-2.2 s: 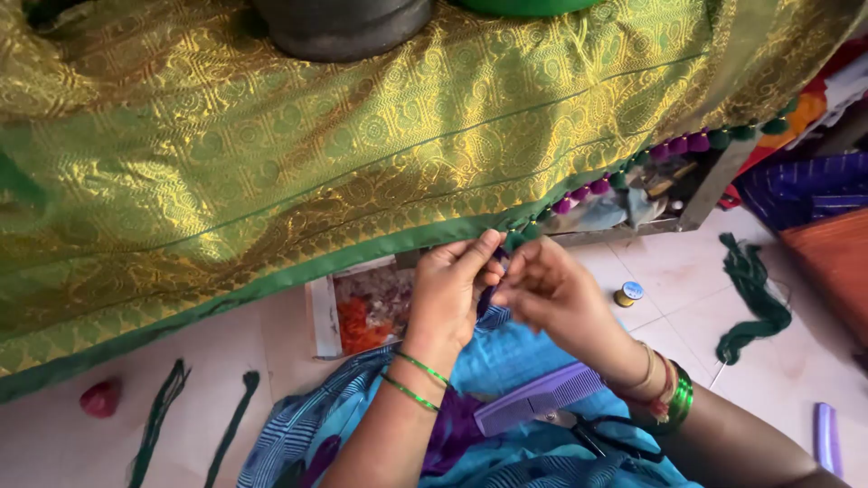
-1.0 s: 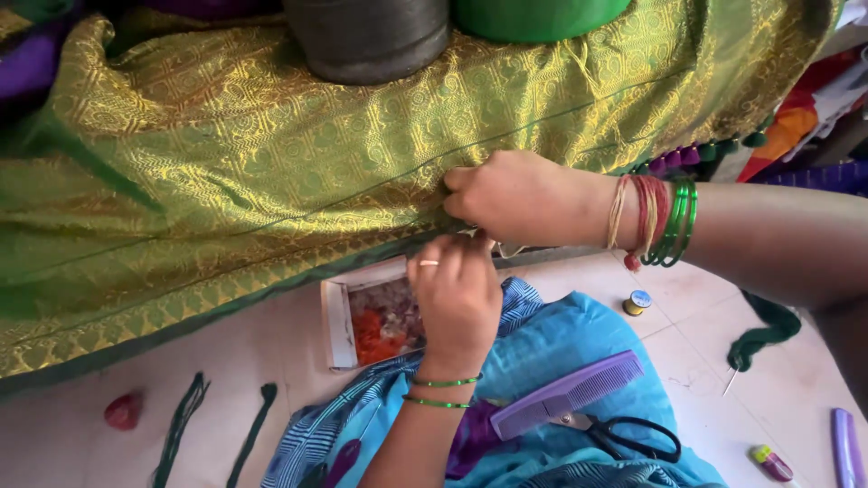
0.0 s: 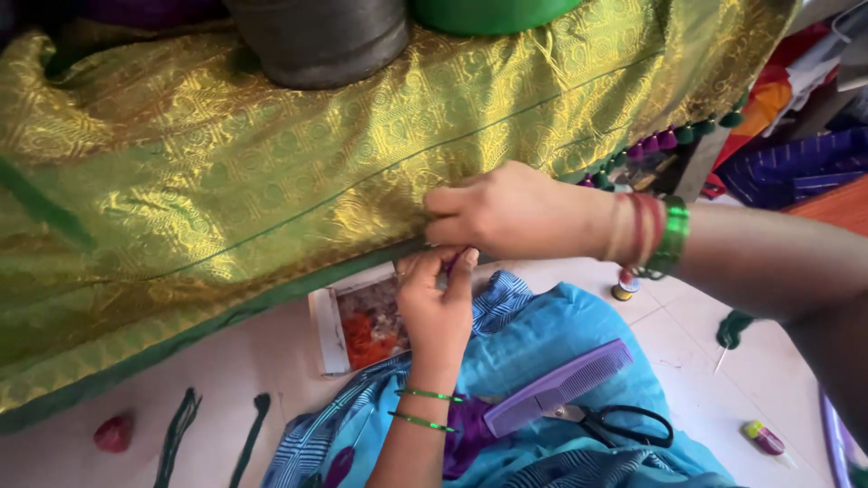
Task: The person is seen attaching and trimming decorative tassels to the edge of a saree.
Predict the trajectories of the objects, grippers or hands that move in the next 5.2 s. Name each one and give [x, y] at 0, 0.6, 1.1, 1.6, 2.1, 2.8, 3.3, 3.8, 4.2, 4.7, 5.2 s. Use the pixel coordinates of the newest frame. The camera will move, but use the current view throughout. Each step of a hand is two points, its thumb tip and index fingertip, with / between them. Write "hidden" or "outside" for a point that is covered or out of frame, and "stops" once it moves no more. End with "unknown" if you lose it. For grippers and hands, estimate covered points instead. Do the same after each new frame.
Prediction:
purple thread bundle with needle: [454, 264] [487, 286] [486, 284] [486, 281] [490, 278] [481, 269] [484, 275] [482, 279] [474, 253] [481, 252] [494, 290]
left hand: [473, 256]/[463, 253] [481, 256]/[480, 249] [474, 252]/[472, 245] [482, 251]/[478, 247] [481, 247]/[468, 250] [455, 241]/[452, 255] [405, 260]/[422, 257] [472, 262]/[467, 259] [478, 258]/[473, 262] [494, 266]/[492, 260] [481, 257]/[478, 262]
right hand: [467, 249]/[460, 234] [514, 253]/[509, 242] [471, 229]/[465, 222] [500, 237]/[497, 236] [491, 239]/[485, 243] [486, 241]/[483, 242] [488, 249]/[492, 248] [490, 249]/[491, 247] [487, 247]/[488, 243] [518, 260]/[505, 247] [497, 256]/[480, 244]

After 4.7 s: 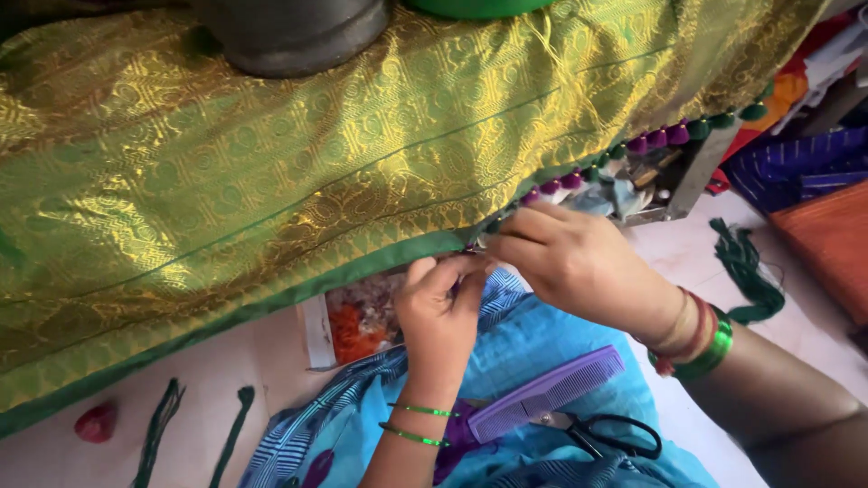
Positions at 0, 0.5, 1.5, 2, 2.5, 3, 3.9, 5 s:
purple thread bundle with needle: [471, 253] [483, 294] [473, 256] [470, 284] [470, 281] [468, 278] [465, 281] [471, 266]
left hand: [485, 267]/[482, 261] [471, 257]/[468, 263] [498, 275]/[491, 261] [438, 261]/[445, 238] [452, 272]/[455, 240] [449, 268]/[453, 253] [445, 250]/[445, 257] [460, 255]/[452, 253]
right hand: [508, 264]/[494, 250] [486, 260]/[466, 247] [491, 267]/[488, 261] [502, 250]/[495, 243] [503, 251]/[499, 245] [499, 246]/[491, 239] [514, 249]/[488, 239] [476, 254]/[458, 237]

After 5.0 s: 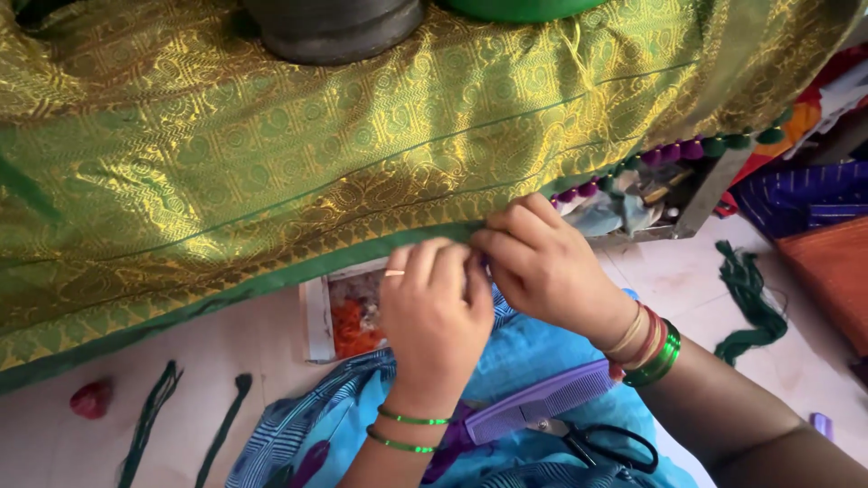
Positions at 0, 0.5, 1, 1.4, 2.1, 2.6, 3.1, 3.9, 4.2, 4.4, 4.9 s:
purple comb: [540, 401] [540, 401] [540, 401] [540, 401] [540, 401] [540, 401] [540, 401] [540, 401] [540, 401] [540, 401] [524, 374]
black-handled scissors: [574, 434] [574, 434] [574, 434] [574, 434] [637, 454] [606, 352] [634, 295] [580, 256] [590, 269] [646, 369] outside
purple thread bundle with needle: [484, 268] [483, 284] [474, 282] [486, 279] [473, 296] [470, 316] [462, 277] [469, 297] [474, 305] [455, 312] [488, 292]
thin gold thread: hidden [489, 261] [482, 247] [479, 250] [466, 256] [456, 261] hidden hidden hidden hidden hidden
left hand: [473, 256]/[467, 255] [478, 261]/[469, 262] [450, 257]/[450, 264] [478, 274]/[477, 270] [454, 252]/[450, 255] [446, 274]/[443, 275] [467, 223]/[463, 239] [468, 249]/[481, 249] [466, 261]/[477, 261] [434, 268]/[443, 263] [497, 252]/[523, 246]
right hand: [489, 257]/[474, 238] [510, 254]/[508, 253] [517, 254]/[518, 254] [555, 393]/[545, 384] outside/[663, 479] [656, 400]/[646, 390] [662, 344]/[673, 318] [608, 306]/[618, 244] [624, 302]/[643, 266] [683, 399]/[679, 376] [520, 382]/[509, 322]

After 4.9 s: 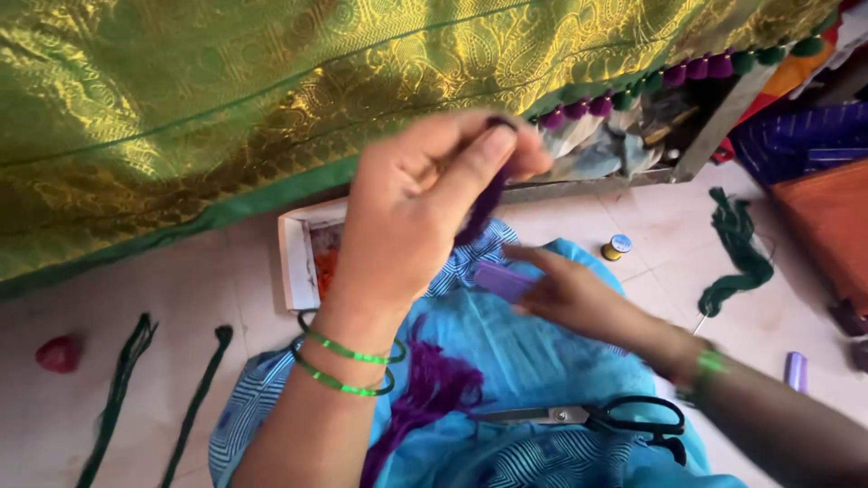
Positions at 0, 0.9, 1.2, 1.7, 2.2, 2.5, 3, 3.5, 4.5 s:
purple comb: [522, 287] [531, 304] stops
purple thread bundle with needle: [488, 190] [424, 278] [453, 224] [576, 218] [479, 221] [486, 230] [468, 245] [476, 224] [455, 242]
left hand: [501, 141]/[530, 138] [363, 256]/[403, 255] [384, 235]/[374, 206] [496, 182]/[505, 180] [452, 195]/[450, 183] [456, 202]/[456, 189] [456, 204]/[456, 188] [454, 210]/[452, 197] [459, 160]/[467, 176]
right hand: [513, 314]/[503, 255] [473, 243]/[444, 243] [534, 186]/[530, 154] [563, 187]/[562, 179] [482, 199]/[474, 203] [489, 210]/[480, 209] [488, 207]/[483, 204] [491, 208]/[484, 205] [484, 215]/[472, 217]

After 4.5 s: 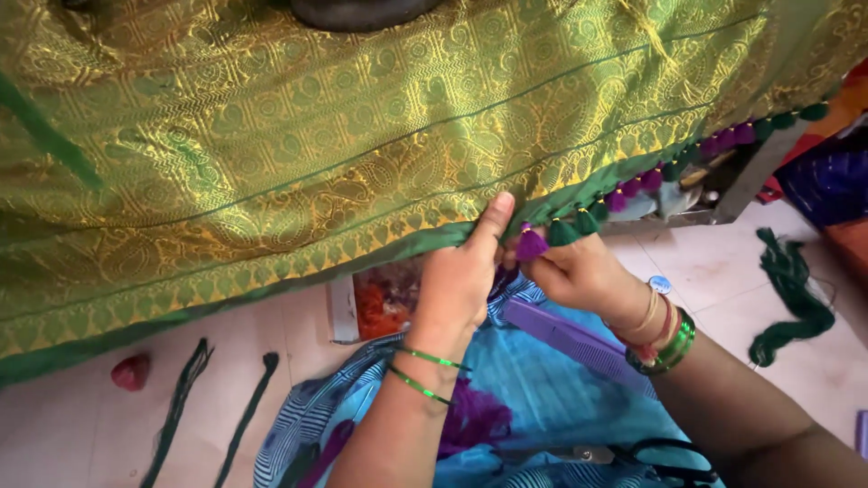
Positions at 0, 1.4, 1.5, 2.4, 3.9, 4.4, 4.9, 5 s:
purple thread bundle with needle: [499, 278] [508, 242] [509, 238] [508, 244] hidden hidden hidden [608, 276]
left hand: [504, 202]/[510, 216] [501, 215]/[519, 211] [499, 217]/[521, 220] [490, 207]/[514, 207] [482, 222]/[484, 207] [485, 227]/[477, 224] [468, 230]/[472, 213] [463, 231]/[469, 208]
right hand: [527, 252]/[516, 254] [543, 184]/[549, 183] [542, 176]/[545, 177] [541, 174]/[548, 173] unknown

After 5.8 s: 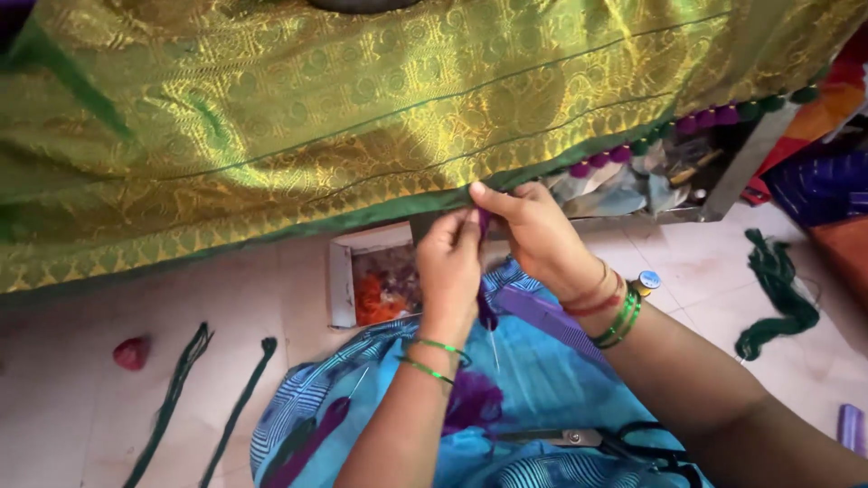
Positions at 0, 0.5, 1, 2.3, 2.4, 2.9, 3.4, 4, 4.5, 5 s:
purple comb: [556, 325] [573, 321] [611, 230] [586, 224] [583, 226] [594, 190] [576, 197] [511, 364] stops
purple thread bundle with needle: [484, 271] [488, 228] [484, 243] [486, 228] [486, 228] [488, 254] [483, 250] [490, 244] [486, 257] [501, 276]
left hand: [474, 215]/[482, 209] [485, 191]/[476, 205] [485, 194]/[495, 204] [488, 197]/[499, 212] [488, 196]/[498, 213] [487, 200]/[492, 216] [479, 198]/[484, 213] [488, 233]/[506, 241] [487, 216]/[497, 219] [502, 233]/[493, 233]
right hand: [476, 188]/[478, 209] [537, 297]/[536, 263] [600, 251]/[559, 234] [557, 243]/[518, 229] [551, 242]/[509, 233] [553, 230]/[506, 228] [550, 226]/[502, 221] [541, 261]/[529, 245] [496, 233]/[486, 233] [505, 213]/[494, 213]

